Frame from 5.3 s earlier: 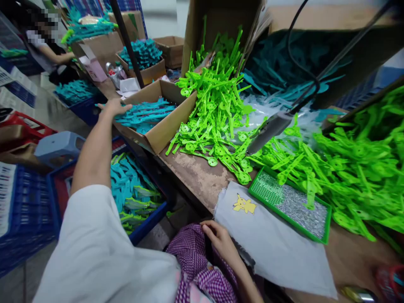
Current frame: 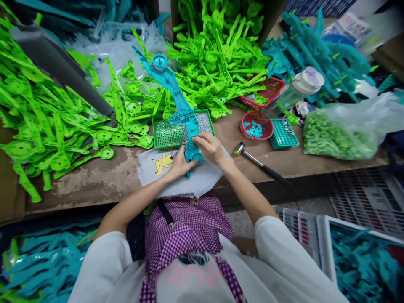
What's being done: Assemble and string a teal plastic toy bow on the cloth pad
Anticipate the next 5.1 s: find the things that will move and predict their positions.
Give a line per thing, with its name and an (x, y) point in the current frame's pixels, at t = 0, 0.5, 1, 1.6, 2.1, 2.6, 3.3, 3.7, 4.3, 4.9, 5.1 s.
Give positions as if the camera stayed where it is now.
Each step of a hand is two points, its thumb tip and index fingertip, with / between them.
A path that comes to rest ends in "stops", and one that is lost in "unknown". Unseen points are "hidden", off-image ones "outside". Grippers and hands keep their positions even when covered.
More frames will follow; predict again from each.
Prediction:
teal plastic toy bow body: (184, 115) (183, 113) (183, 113) (184, 113) (186, 115) (201, 124) (199, 166) (200, 164) stops
left hand: (198, 159)/(191, 149) (197, 158)/(190, 149) (198, 158)/(189, 149) (198, 159)/(191, 150) (198, 161)/(191, 152) (190, 175)/(191, 156) (176, 182)/(175, 169) (177, 171)/(177, 168) (182, 173)/(181, 173) (200, 206)/(206, 202) (180, 193)/(180, 181)
right hand: (195, 139)/(190, 139) (294, 125)/(289, 125) (290, 132)/(288, 131) (234, 136)/(235, 137) (193, 142)/(192, 141) (214, 152)/(215, 137) (162, 166)/(161, 164) (179, 169)/(176, 163) (184, 177)/(177, 171) (225, 158)/(221, 155) (219, 158)/(215, 151)

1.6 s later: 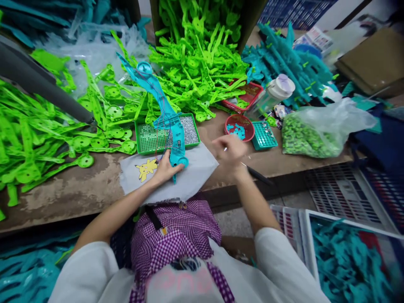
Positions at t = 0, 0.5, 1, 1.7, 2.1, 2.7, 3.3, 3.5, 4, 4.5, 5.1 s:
teal plastic toy bow body: (168, 120) (170, 122) (185, 131) (183, 173) (184, 171) (184, 171) (187, 168) (188, 170) (195, 177) (197, 174) (173, 172)
left hand: (184, 165)/(178, 156) (184, 167)/(177, 158) (175, 181)/(176, 162) (161, 190)/(160, 177) (161, 179)/(161, 175) (165, 181)/(165, 181) (186, 213)/(192, 209) (166, 201)/(165, 189) (162, 205)/(163, 192) (159, 218)/(155, 207) (118, 181)/(117, 177)
right hand: (217, 141)/(219, 142) (178, 148)/(178, 147) (197, 158)/(196, 144) (145, 175)/(145, 173) (162, 177)/(160, 171) (167, 185)/(161, 179) (209, 163)/(206, 160) (204, 164)/(201, 156) (204, 176)/(212, 165) (194, 171)/(194, 172) (163, 171)/(160, 169)

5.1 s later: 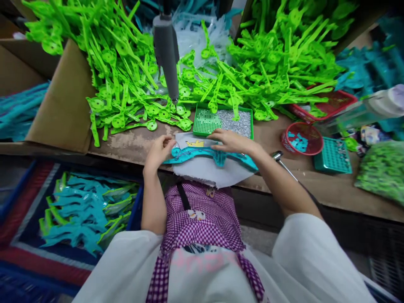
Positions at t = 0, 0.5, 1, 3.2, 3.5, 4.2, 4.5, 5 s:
thin red-purple wire string: hidden hidden hidden (232, 163) (231, 156) (218, 175) (223, 173) (226, 183)
left hand: (174, 144)/(172, 141) (184, 155)/(182, 149) (185, 153)/(187, 149) (165, 135)/(150, 141) (172, 125)/(160, 131) (212, 167)/(202, 169) (228, 198)/(223, 187) (227, 185)/(227, 179)
right hand: (210, 149)/(208, 146) (183, 157)/(179, 156) (203, 141)/(200, 144) unknown

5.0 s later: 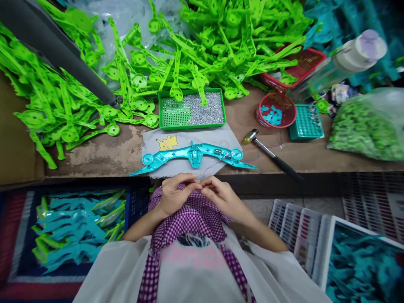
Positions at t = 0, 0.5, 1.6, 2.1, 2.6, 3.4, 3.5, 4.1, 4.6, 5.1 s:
thin red-purple wire string: (199, 183) (202, 158) (200, 159) (200, 156) (193, 156) (192, 154) (192, 154) (191, 152) (190, 150) (184, 150)
left hand: (199, 185)/(198, 180) (186, 166)/(182, 161) (195, 159)/(187, 143) (196, 159)/(192, 148) (191, 159)/(186, 161) (189, 155)/(188, 156) (187, 153)/(186, 153) (180, 149)/(179, 149) (178, 146)/(177, 147) (174, 148)/(172, 149)
right hand: (202, 190)/(199, 191) (216, 151)/(215, 154) (209, 158)/(208, 161) (205, 156)/(204, 159) (199, 153)/(199, 158) (203, 157)/(200, 155) (204, 157)/(200, 155) (206, 157)/(197, 154) (204, 160)/(201, 152) (197, 155)/(191, 152)

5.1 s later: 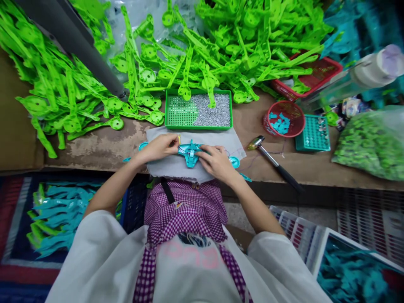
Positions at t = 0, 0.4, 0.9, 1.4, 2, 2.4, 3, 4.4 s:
teal plastic toy bow body: (191, 153) (191, 154) (189, 152) (190, 152) (194, 153) (195, 152) (199, 153) (172, 159)
thin red-purple wire string: (187, 150) (181, 149) (161, 145) (157, 143) (166, 146) (176, 150) (177, 153) hidden
left hand: (177, 148)/(175, 148) (165, 146)/(166, 146) (100, 145)/(100, 145) (99, 139)/(91, 137) (104, 140)/(108, 136) (112, 156)/(121, 155) (112, 160)/(119, 158) (86, 131)/(65, 124)
right hand: (200, 157)/(194, 153) (202, 161)/(194, 153) (214, 162)/(220, 143) (221, 162)/(217, 154) (226, 144)/(224, 143) (233, 142)/(235, 143) (235, 143)/(238, 146) (170, 128)/(171, 125)

